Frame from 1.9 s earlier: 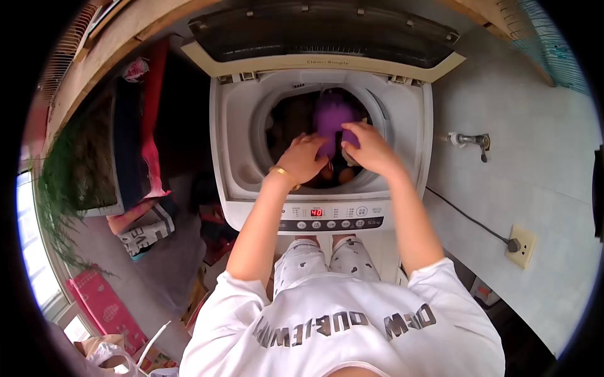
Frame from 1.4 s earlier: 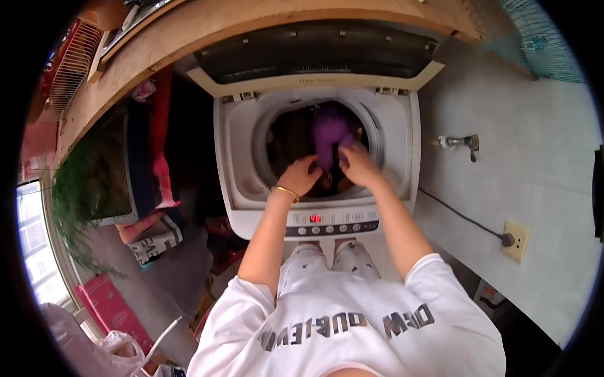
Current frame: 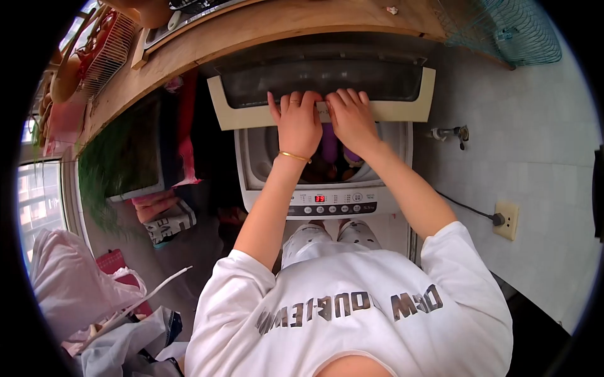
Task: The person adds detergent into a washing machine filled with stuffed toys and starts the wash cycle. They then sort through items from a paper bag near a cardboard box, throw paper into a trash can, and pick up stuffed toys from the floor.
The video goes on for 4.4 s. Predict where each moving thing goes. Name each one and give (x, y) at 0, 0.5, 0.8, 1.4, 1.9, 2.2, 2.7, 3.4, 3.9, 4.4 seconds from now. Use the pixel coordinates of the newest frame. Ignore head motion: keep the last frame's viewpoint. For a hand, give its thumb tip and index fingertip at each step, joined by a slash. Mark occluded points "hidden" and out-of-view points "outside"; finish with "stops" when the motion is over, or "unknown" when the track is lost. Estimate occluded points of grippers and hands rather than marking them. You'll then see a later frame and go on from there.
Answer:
beige washing machine lid: (321, 90) (321, 136) (322, 138) (324, 136) (320, 131) stops
grey towel: (184, 256) (184, 256) (184, 256) (184, 256) (184, 256) (184, 256) (184, 256) (184, 256) (190, 278) (192, 311)
left hand: (310, 108)/(318, 99) (315, 173)/(319, 168) (316, 178)/(319, 174) (316, 181)/(320, 173) (317, 218)/(325, 209) (289, 261)/(292, 255) (260, 329)/(259, 325) (247, 341)/(242, 339) (242, 316)/(238, 313) (198, 320)/(195, 309)
right hand: (332, 105)/(332, 103) (333, 173)/(334, 171) (330, 178)/(331, 176) (330, 178)/(328, 173) (333, 179)/(333, 172) (330, 198)/(346, 206) (248, 318)/(270, 320) (222, 298)/(215, 295) (214, 293)/(205, 290) (179, 318)/(181, 321)

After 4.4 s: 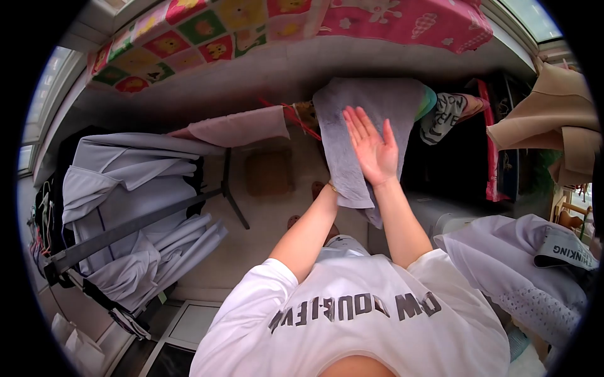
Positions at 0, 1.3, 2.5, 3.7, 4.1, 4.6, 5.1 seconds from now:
grey towel: (363, 132) (352, 130) (358, 115) (352, 108) stops
left hand: (359, 146)/(369, 140) (353, 138)/(361, 134) (334, 146)/(337, 141) (352, 277)/(358, 273) (378, 357)/(381, 357) outside outside
right hand: (385, 121)/(360, 109) (357, 147)/(348, 145) (359, 143)/(385, 137) (376, 321)/(373, 311) outside/(371, 372) outside outside

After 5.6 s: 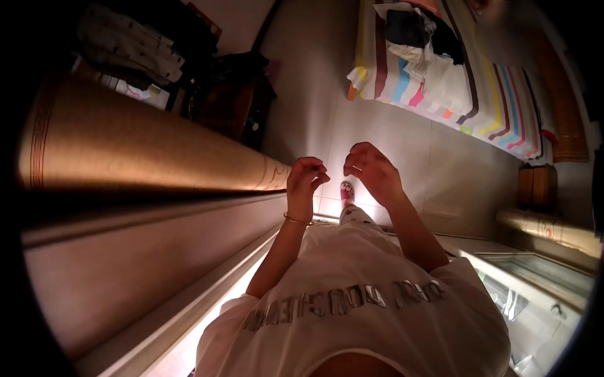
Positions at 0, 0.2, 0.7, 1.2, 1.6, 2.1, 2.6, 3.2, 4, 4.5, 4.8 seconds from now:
sliding glass door: (524, 302) (524, 302) (524, 302) (524, 302) (524, 302) (524, 302) (525, 362) (508, 369) (418, 374) (386, 366) (364, 368)
left hand: (314, 171)/(317, 163) (318, 130)/(320, 122) (269, 69)/(271, 63) (251, 83)/(250, 80) (326, 136)/(318, 132) (429, 255)/(420, 258) (460, 299)/(448, 301) (456, 294)/(440, 304) (363, 288)/(336, 296) (316, 281)/(300, 286) (278, 273)/(279, 283)
right hand: (371, 155)/(355, 150) (373, 111)/(357, 108) (302, 35)/(289, 40) (261, 34)/(252, 44) (302, 75)/(304, 91) (446, 248)/(436, 265) (484, 325)/(462, 363) (466, 336)/(449, 371) (351, 348)/(316, 356) (291, 343)/(258, 332) (247, 329)/(214, 309)

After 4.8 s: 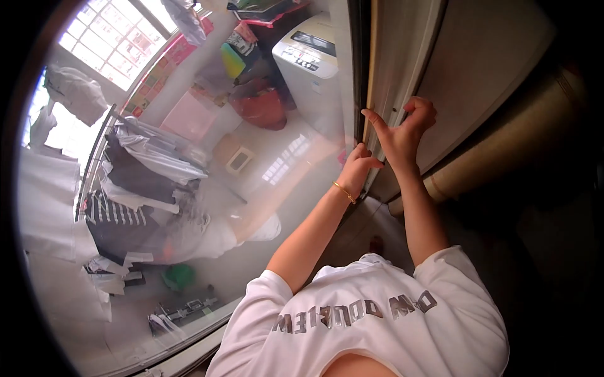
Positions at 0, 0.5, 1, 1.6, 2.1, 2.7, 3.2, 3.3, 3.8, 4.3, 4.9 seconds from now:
sliding glass door: (217, 179) (220, 176) (482, 202) stops
white sheet of paper: (465, 151) (465, 151) (465, 151) (465, 151) (465, 151) (465, 151) (453, 152) (454, 152) (491, 158) (493, 169) (472, 182)
left hand: (377, 163)/(369, 158) (389, 144)/(384, 139) (384, 164)/(383, 155) (466, 238)/(471, 229) (480, 211)/(481, 208) (470, 180)/(467, 177) (449, 162)/(446, 161) (449, 161)/(447, 161) (482, 168)/(485, 164) (488, 175)/(477, 167) (470, 182)/(469, 180)
right hand: (366, 113)/(406, 102) (378, 96)/(418, 89) (427, 206)/(441, 204) (507, 251)/(510, 251) (510, 227)/(512, 227) (491, 190)/(493, 188) (491, 192)/(490, 189) (490, 193)/(490, 190) (499, 168)/(493, 169) (497, 175)/(495, 174) (490, 189)/(493, 180)

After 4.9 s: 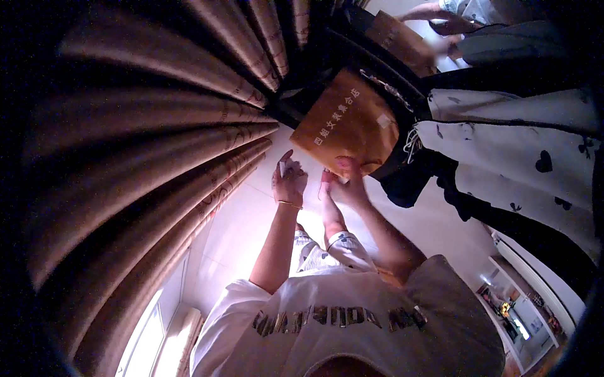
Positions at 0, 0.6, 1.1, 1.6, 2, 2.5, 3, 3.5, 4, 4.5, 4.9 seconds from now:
brown bag with handles: (345, 124) (342, 119) (351, 120) (343, 149) (343, 149) (350, 149) (363, 223) (431, 302) (458, 333) (487, 329) (496, 323)
left hand: (288, 166)/(294, 156) (285, 177)/(292, 190) (302, 188)/(303, 177) (332, 192)/(340, 178) (299, 177)/(298, 179) (305, 151)/(299, 154) (321, 234)/(333, 218) (384, 315)/(409, 313) (457, 339)/(470, 337) (488, 329)/(498, 327) (500, 325)/(504, 327)
right hand: (331, 177)/(338, 160) (378, 128)/(396, 121) (377, 132)/(396, 120) (358, 233)/(380, 223) (346, 217)/(355, 215) (359, 188)/(363, 186) (371, 261)/(382, 240) (427, 318)/(431, 306) (451, 344)/(452, 335) (482, 339)/(482, 331) (467, 341)/(468, 337)

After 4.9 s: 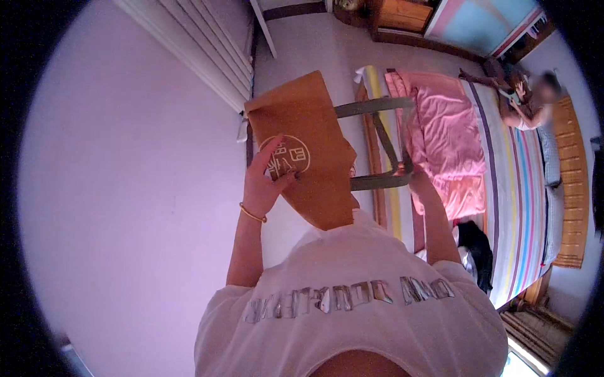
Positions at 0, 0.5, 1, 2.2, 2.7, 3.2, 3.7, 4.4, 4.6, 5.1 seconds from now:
white sheet of paper: hidden (288, 21) outside hidden hidden hidden hidden hidden hidden outside
brown bag with handles: (304, 149) (306, 12) outside outside outside outside outside outside outside outside
left hand: (292, 180)/(282, 138) (300, 26)/(296, 4) outside outside outside outside outside outside outside outside
right hand: (409, 166)/(398, 160) (325, 8)/(327, 8) outside outside outside outside outside outside outside outside

